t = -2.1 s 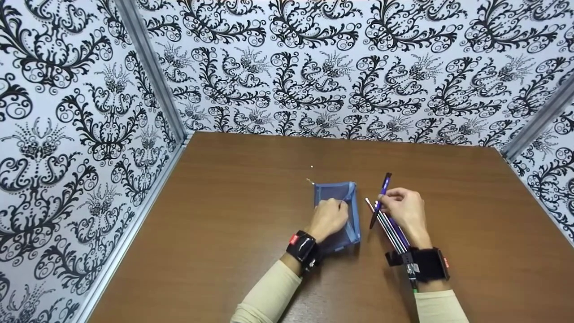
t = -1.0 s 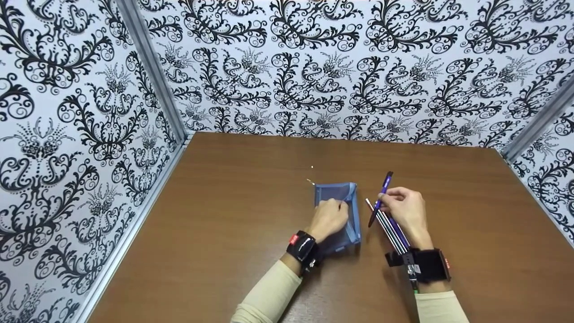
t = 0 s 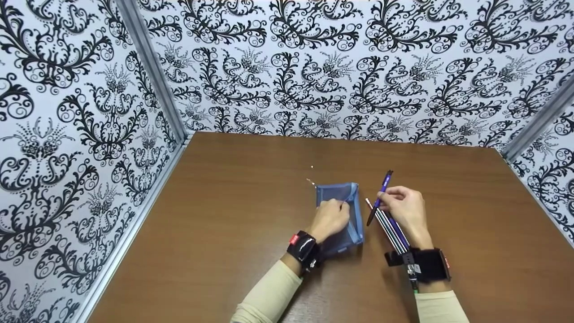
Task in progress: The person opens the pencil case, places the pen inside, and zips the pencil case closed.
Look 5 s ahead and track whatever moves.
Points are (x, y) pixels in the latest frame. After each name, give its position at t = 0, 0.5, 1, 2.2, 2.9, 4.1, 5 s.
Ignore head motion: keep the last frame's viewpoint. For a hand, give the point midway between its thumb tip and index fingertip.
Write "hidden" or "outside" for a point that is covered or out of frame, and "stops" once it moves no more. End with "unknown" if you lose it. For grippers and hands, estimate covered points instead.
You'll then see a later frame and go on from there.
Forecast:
purple pen: (379, 198) (379, 197) (378, 198) (374, 200) (367, 203) (360, 205) (359, 207)
right hand: (382, 196) (383, 196) (381, 196) (377, 199) (369, 204) (361, 210) (359, 212)

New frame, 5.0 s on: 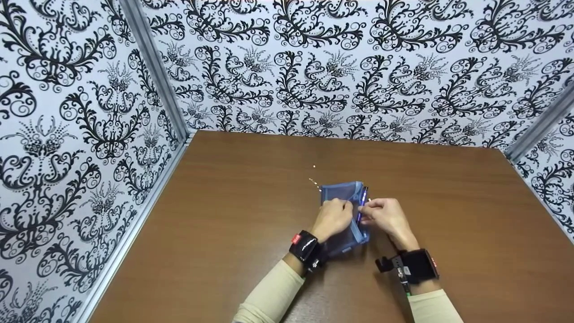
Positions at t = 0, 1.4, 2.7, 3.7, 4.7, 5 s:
right hand: (362, 213) (361, 212) (362, 211) (370, 207) (378, 209) (381, 212)

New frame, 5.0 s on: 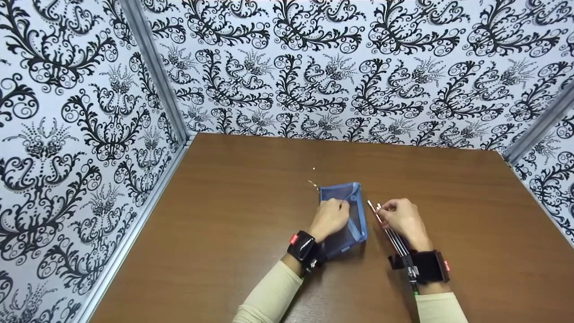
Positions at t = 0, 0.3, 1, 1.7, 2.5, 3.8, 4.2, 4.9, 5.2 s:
right hand: (381, 214) (383, 218) (386, 228) (385, 230) (385, 232) (387, 234) (386, 233) (381, 227) (380, 223)

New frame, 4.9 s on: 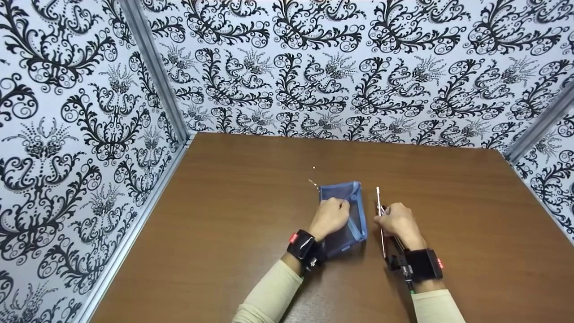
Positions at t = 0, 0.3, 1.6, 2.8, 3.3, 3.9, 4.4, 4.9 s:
red and white pencil: (381, 223) (381, 222) (383, 214) (385, 210) (386, 209) (388, 206) stops
right hand: (381, 226) (380, 223) (385, 211) (387, 208) (388, 207) (390, 205) stops

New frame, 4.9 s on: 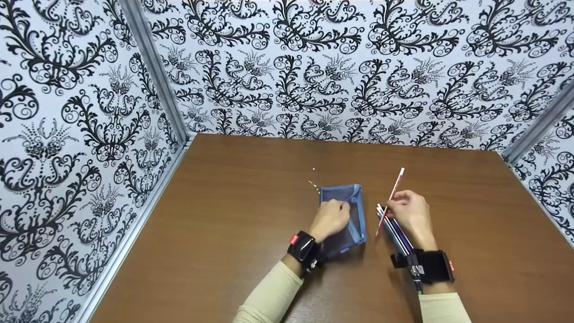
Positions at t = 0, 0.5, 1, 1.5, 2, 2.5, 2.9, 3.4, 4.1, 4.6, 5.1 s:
red and white pencil: (388, 204) (388, 203) (389, 200) (386, 200) (383, 200) (378, 202) (375, 202) (372, 203) (369, 205) (365, 207) (362, 210)
right hand: (392, 202) (392, 202) (392, 200) (389, 201) (385, 202) (380, 204) (376, 206) (374, 207) (370, 210) (366, 213) (363, 216)

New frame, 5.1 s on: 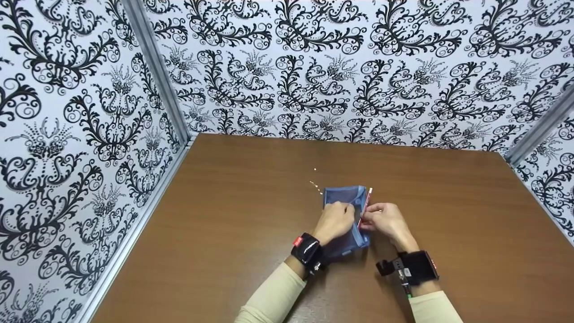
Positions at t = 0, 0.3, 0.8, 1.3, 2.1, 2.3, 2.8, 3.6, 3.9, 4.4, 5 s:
right hand: (365, 217) (362, 217) (361, 218) (361, 219) (361, 218) (361, 217) (367, 217) (376, 219) (380, 219) (388, 219) (396, 233)

